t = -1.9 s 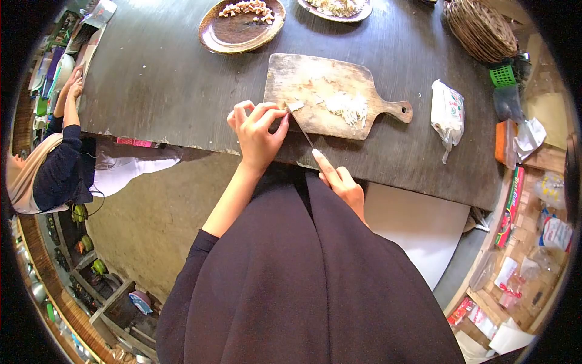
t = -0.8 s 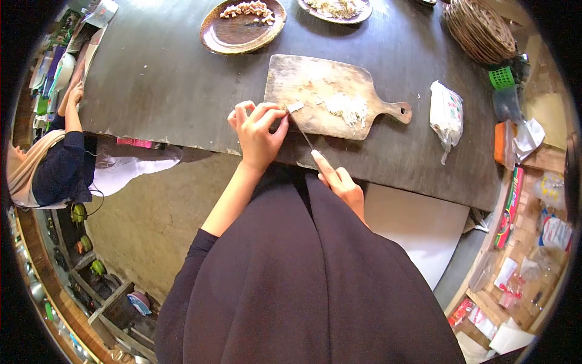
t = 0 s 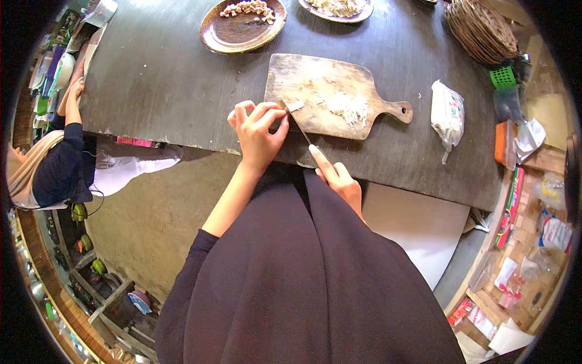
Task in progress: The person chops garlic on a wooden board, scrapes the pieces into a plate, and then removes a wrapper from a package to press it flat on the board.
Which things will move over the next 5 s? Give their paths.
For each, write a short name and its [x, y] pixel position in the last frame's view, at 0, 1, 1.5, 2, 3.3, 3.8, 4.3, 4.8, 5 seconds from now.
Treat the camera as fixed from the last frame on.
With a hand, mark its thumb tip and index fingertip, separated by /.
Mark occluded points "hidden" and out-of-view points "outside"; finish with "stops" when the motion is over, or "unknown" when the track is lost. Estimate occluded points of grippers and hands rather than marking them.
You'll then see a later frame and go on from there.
kitchen knife with dark handle: [309, 143] [308, 143] [311, 149] [310, 144] [315, 136] [382, 119] [376, 93] [364, 127] [364, 130]
wooden cutting board: [324, 96] [324, 96] [324, 96] [324, 96] [324, 96] [324, 96] [324, 97] [321, 108] [321, 109]
pile of chopped garlic: [347, 107] [347, 107] [347, 107] [347, 107] [347, 107] [347, 107] [347, 107] [342, 130] [341, 132]
left hand: [285, 118]/[282, 115] [285, 119]/[282, 116] [284, 119]/[282, 116] [284, 119]/[283, 115] [274, 114]/[276, 109] [277, 114]/[279, 110] [283, 127]/[285, 125] [332, 185]/[336, 189] [333, 190]/[338, 189]
right hand: [320, 174]/[315, 149] [320, 174]/[314, 150] [317, 178]/[314, 153] [318, 172]/[315, 148] [324, 166]/[330, 140] [389, 148]/[398, 136] [395, 120]/[399, 105] [392, 149]/[396, 136] [391, 152]/[395, 138]

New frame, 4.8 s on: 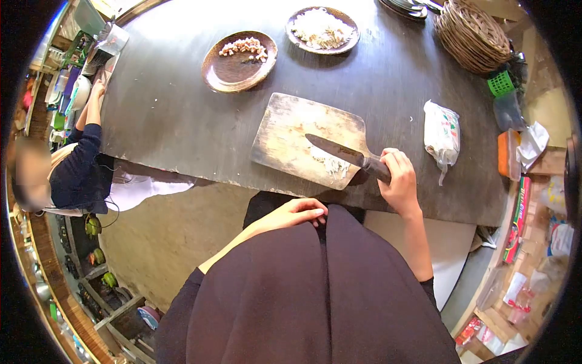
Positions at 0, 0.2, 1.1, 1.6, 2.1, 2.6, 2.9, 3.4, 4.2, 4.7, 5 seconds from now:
kitchen knife with dark handle: [353, 157] [352, 160] [326, 153] [326, 156] [386, 145] [398, 148] [380, 146] [306, 92] [289, 52] [318, 43] [332, 40]
wooden cutting board: [312, 141] [311, 142] [301, 124] [295, 127] [296, 134] [276, 76] [268, 56] [265, 32] [273, 23] [281, 25] [282, 24]
pile of chopped garlic: [330, 161] [329, 163] [310, 158] [301, 158] [295, 157] [265, 87] [252, 67] [257, 47] [273, 35] [299, 24] [313, 18]
left hand: [321, 213]/[327, 216] [323, 218]/[329, 216] [341, 197]/[338, 194] [340, 173]/[351, 172] [334, 197]/[339, 192] [295, 136]/[304, 132] [276, 111]/[287, 110] [282, 77]/[290, 80] [296, 63]/[298, 62] [303, 57]/[303, 60] [304, 59]/[302, 59]
right hand: [381, 176]/[383, 163] [380, 179]/[382, 165] [357, 181]/[361, 165] [351, 182]/[359, 171] [381, 173]/[392, 182] [384, 173]/[394, 185] [362, 167]/[371, 171] [313, 115]/[325, 100] [310, 63]/[316, 53] [333, 55]/[338, 49] [345, 54]/[349, 49]

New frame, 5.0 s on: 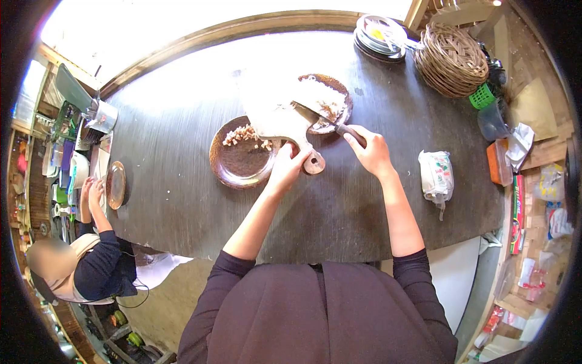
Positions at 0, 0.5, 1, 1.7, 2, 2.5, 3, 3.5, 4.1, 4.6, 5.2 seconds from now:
kitchen knife with dark handle: [331, 122] [339, 119] [341, 119] [309, 131] [297, 138] [315, 126] [292, 124] [317, 117] [320, 123] [331, 126] [333, 130]
pile of chopped garlic: [309, 99] [320, 96] stops
right hand: [345, 136]/[347, 126] [355, 134]/[357, 129] [352, 139]/[353, 127] [330, 159]/[332, 139] [324, 166]/[317, 144] [334, 152]/[328, 132] [316, 148]/[306, 129] [333, 148]/[327, 127] [335, 156]/[331, 136] [344, 155]/[341, 136] [345, 162]/[343, 142]

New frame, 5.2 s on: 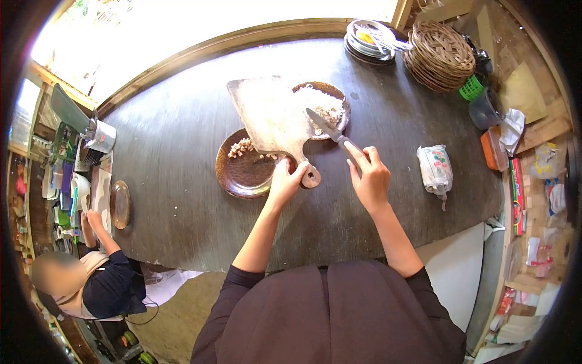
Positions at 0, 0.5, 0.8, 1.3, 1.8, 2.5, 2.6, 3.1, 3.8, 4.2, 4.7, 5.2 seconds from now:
kitchen knife with dark handle: [336, 135] [311, 143] [320, 145] [330, 145] [384, 172] [416, 226] [410, 231] [388, 246] [400, 243] [403, 236] [414, 205] [406, 205]
wooden cutting board: [272, 116] [270, 116] [272, 120] [267, 119] [264, 150] [348, 205] [344, 204] [347, 204] [354, 205] [348, 209] [333, 215] [324, 211]
left hand: [305, 162]/[302, 159] [305, 164]/[303, 159] [304, 164]/[303, 160] [301, 166]/[300, 162] [273, 221]/[277, 215] [349, 266]/[353, 262] [356, 264]/[358, 260] [371, 263]/[366, 261] [373, 260]/[385, 247] [382, 256]/[389, 242] [383, 238]/[382, 229] [377, 227]/[376, 219]
right hand: [350, 164]/[346, 145] [333, 167]/[328, 151] [341, 171]/[337, 154] [346, 173]/[344, 156] [386, 198]/[393, 182] [402, 250]/[417, 235] [395, 254]/[409, 238] [379, 271]/[393, 253] [396, 266]/[407, 247] [405, 257]/[412, 238] [413, 227]/[419, 210] [406, 225]/[415, 208]

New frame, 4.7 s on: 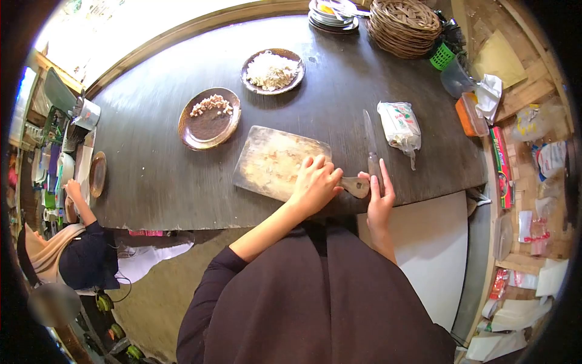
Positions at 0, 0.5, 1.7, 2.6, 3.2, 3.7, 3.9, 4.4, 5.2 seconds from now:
kitchen knife with dark handle: [372, 153] [355, 149] [425, 146] stops
thin pale dough wrapper: hidden hidden hidden [407, 131] [405, 131] [414, 132] [421, 146] [387, 170] [271, 158]
left hand: [339, 189]/[336, 177] [333, 179]/[330, 168] [399, 141]/[403, 129] [400, 139]/[400, 133] [399, 136]/[401, 132] [410, 139]/[410, 134] [415, 141]/[418, 136] [371, 157]/[367, 152] [248, 166]/[238, 145]
right hand: [372, 176]/[378, 159] [362, 171]/[371, 153] [414, 148]/[416, 139] [413, 141]/[415, 130] [404, 140]/[407, 131] [417, 140]/[420, 136] [425, 148]/[429, 144] [395, 160]/[394, 155] [297, 166]/[293, 142]

